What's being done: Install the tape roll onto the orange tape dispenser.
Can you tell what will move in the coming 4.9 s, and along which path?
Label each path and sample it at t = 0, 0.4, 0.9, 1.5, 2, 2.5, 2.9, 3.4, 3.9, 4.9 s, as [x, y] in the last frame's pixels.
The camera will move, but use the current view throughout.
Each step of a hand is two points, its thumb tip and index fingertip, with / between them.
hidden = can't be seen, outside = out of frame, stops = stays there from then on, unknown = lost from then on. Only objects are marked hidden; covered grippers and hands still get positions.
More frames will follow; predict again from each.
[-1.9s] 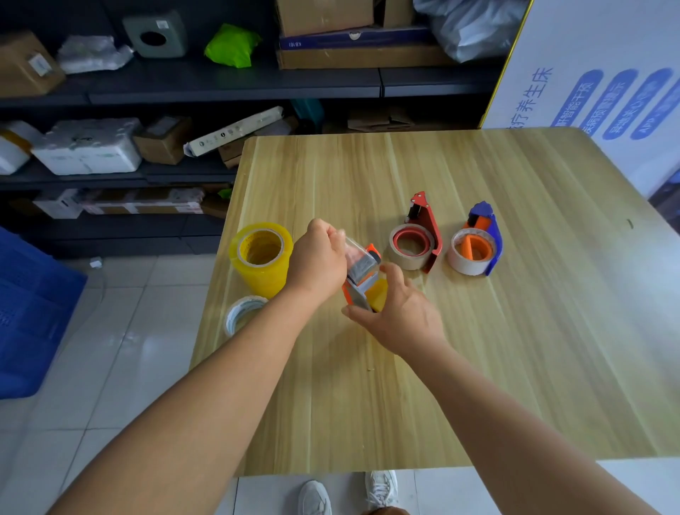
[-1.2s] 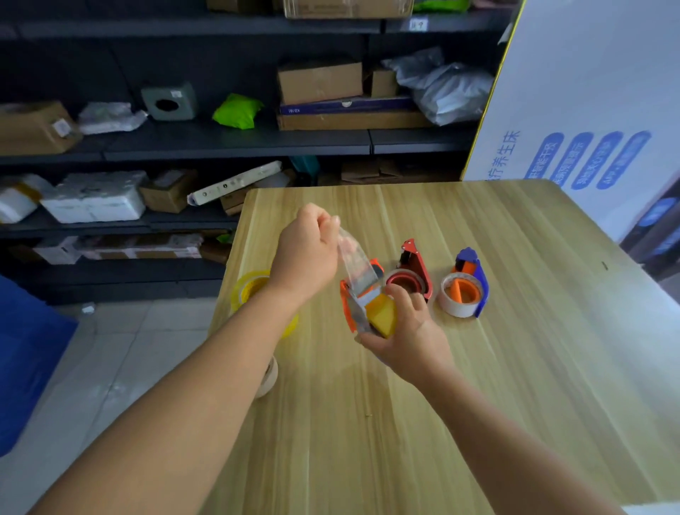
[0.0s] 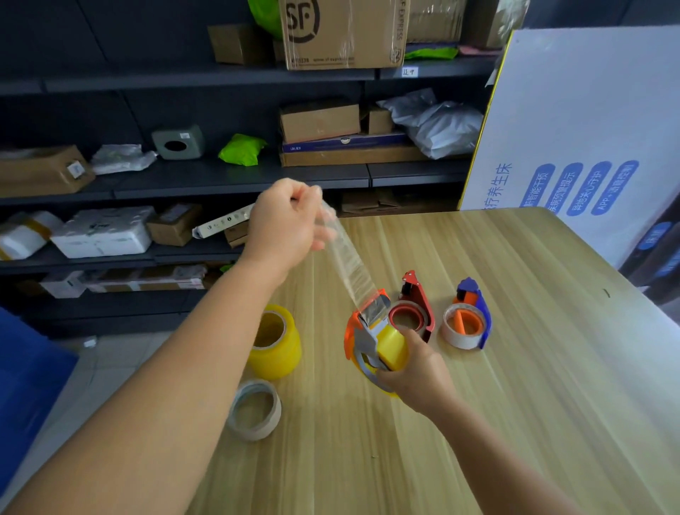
orange tape dispenser with yellow roll: [374, 342] [379, 347] [379, 355] [374, 338] [377, 334] [371, 331] [358, 323] [332, 345] [327, 408] [315, 495]
left hand: [313, 183]/[320, 194] [287, 221]/[291, 229] [296, 220]/[304, 230] [298, 302]/[302, 311] [321, 327]/[315, 320] [321, 324]/[334, 329] [319, 344]/[328, 343] [312, 377]/[319, 374] [329, 489]/[334, 471] outside
right hand: [370, 365]/[392, 334] [379, 378]/[390, 332] [388, 389]/[392, 348] [385, 377]/[393, 348] [382, 376]/[387, 345] [375, 369]/[379, 342] [359, 348]/[371, 343] [308, 352]/[333, 335] [300, 396]/[317, 394] [298, 485]/[304, 473]

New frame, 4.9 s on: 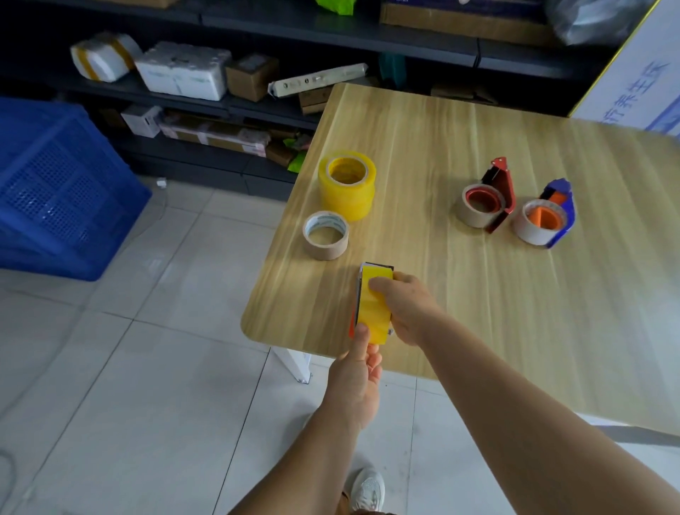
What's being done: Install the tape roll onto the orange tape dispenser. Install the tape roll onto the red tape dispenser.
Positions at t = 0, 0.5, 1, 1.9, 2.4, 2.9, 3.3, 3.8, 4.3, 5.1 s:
red tape dispenser: [494, 194] [494, 194] [494, 194] [494, 194] [491, 188] [485, 199] [476, 221] [485, 211] [494, 222] [494, 222]
beige tape roll with red-printed core: [480, 206] [480, 206] [480, 206] [480, 206] [474, 208] [462, 219] [463, 252] [466, 247] [429, 202] [329, 215]
left hand: [365, 322]/[378, 332] [369, 323]/[362, 338] [367, 315]/[371, 304] [438, 222]/[430, 186] [481, 219]/[482, 193] [476, 223]/[477, 209] [485, 258]/[474, 244] [485, 264]/[458, 216] [444, 225]/[412, 171] [345, 238]/[309, 200]
right hand: [366, 283]/[369, 281] [371, 286]/[374, 282] [367, 285]/[381, 280] [454, 217]/[479, 198] [511, 209]/[515, 179] [519, 211]/[505, 206] [504, 233]/[496, 219] [473, 255]/[477, 204] [436, 218]/[438, 166] [339, 227]/[335, 193]

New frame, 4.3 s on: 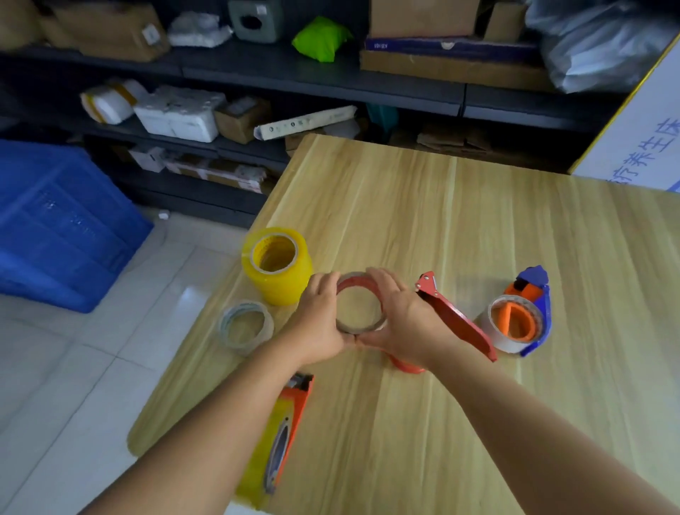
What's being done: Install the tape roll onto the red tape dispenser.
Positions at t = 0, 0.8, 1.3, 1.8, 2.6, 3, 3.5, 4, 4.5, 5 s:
beige tape roll with red-printed core: [358, 304] [238, 315] stops
yellow tape roll: [275, 256] [275, 256] [277, 253] [285, 241] [368, 256] [410, 284] [434, 289] [452, 295] [462, 302] [455, 312]
left hand: [367, 338]/[340, 266] [256, 341]/[227, 290] [266, 264]/[241, 242] [265, 247]/[246, 246] [332, 244]/[352, 217] [394, 268]/[398, 246] [437, 283]/[437, 250] [460, 298]/[464, 239] [468, 298]/[467, 255] [446, 269]/[447, 274]
right hand: [350, 336]/[364, 266] [246, 331]/[252, 286] [280, 266]/[299, 231] [295, 241]/[316, 221] [349, 280]/[375, 260] [389, 305]/[416, 284] [424, 321]/[443, 292] [480, 321]/[476, 267] [491, 313]/[481, 253] [472, 294]/[474, 256]

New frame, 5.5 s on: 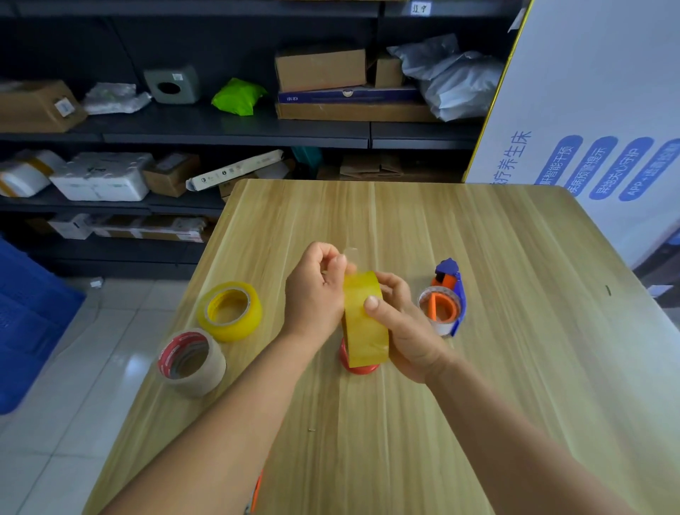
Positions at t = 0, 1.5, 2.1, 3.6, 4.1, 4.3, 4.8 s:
red tape dispenser: [359, 367] [359, 367] [360, 314] [358, 350] [357, 352] [357, 349] [362, 353]
yellow tape roll: [364, 319] [361, 351] [356, 345] [368, 334] [377, 349] [384, 350] [389, 360]
left hand: [338, 253]/[340, 262] [340, 325]/[306, 295] [335, 328]/[299, 309] [340, 317]/[334, 298] [333, 307]/[332, 315] stops
right hand: [361, 299]/[364, 279] [372, 341]/[369, 319] [370, 320]/[365, 303] [361, 329]/[372, 340] [369, 337]/[376, 347] [385, 339]/[382, 343] [360, 373]/[381, 340]

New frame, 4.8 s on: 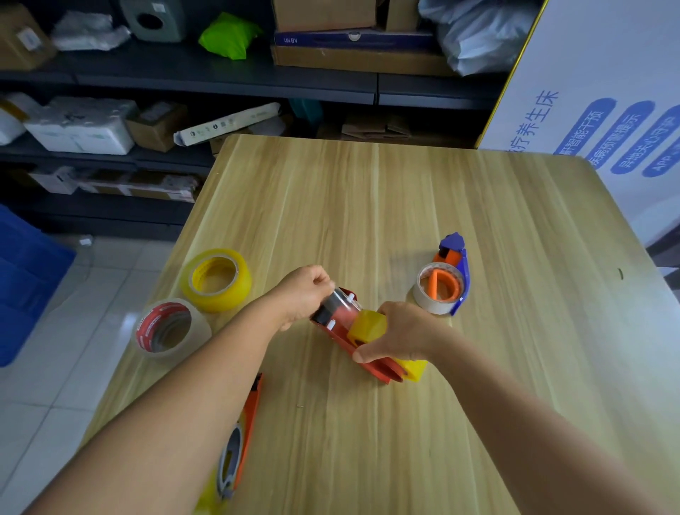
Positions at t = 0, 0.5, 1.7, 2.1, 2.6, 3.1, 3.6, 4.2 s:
red tape dispenser: [355, 336] [353, 335] [359, 283] [363, 228] [377, 210] [390, 249] [400, 271] [409, 284]
yellow tape roll: [385, 341] [385, 340] [382, 298] [386, 255] [389, 230] [422, 290] [432, 308] [444, 323]
left hand: [331, 283]/[330, 290] [312, 292]/[313, 291] [333, 190]/[338, 204] [333, 135]/[347, 147] [334, 144]/[337, 158] [358, 114]/[365, 132] outside/[366, 45] [336, 39]/[340, 61]
right hand: [352, 355]/[376, 319] [356, 354]/[374, 318] [357, 313]/[394, 256] [359, 260]/[395, 185] [348, 229]/[404, 180] [371, 244]/[409, 203] [385, 268]/[417, 224] [393, 286]/[422, 241]

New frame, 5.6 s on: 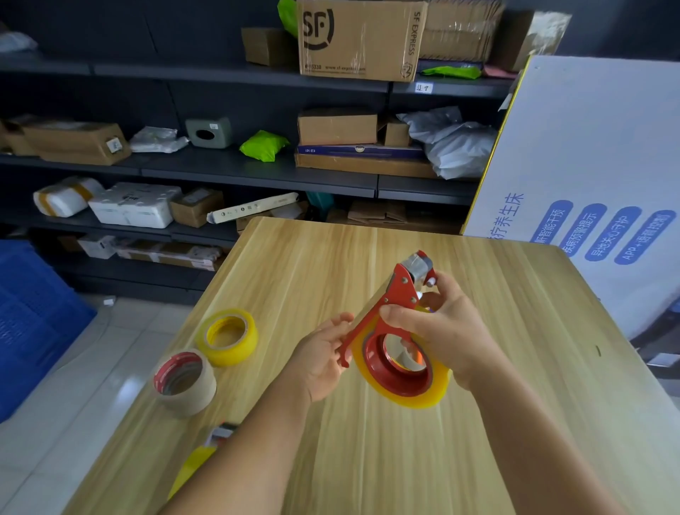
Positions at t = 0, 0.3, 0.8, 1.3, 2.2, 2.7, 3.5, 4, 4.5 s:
red tape dispenser: [394, 329] [395, 336] [371, 367] [321, 416] outside outside outside outside outside
yellow tape roll: [401, 359] [403, 367] [384, 394] [329, 456] outside outside outside outside outside
left hand: [356, 324]/[360, 317] [362, 344]/[369, 339] [333, 371]/[323, 368] [292, 473]/[300, 414] outside outside outside outside/[273, 514] [327, 443]/[306, 394]
right hand: [379, 314]/[403, 277] [379, 310]/[403, 285] [354, 333]/[372, 317] [316, 366]/[337, 367] [260, 512]/[282, 489] [276, 501]/[285, 495] [269, 481]/[291, 493] [280, 497]/[295, 511] [339, 424]/[363, 381]

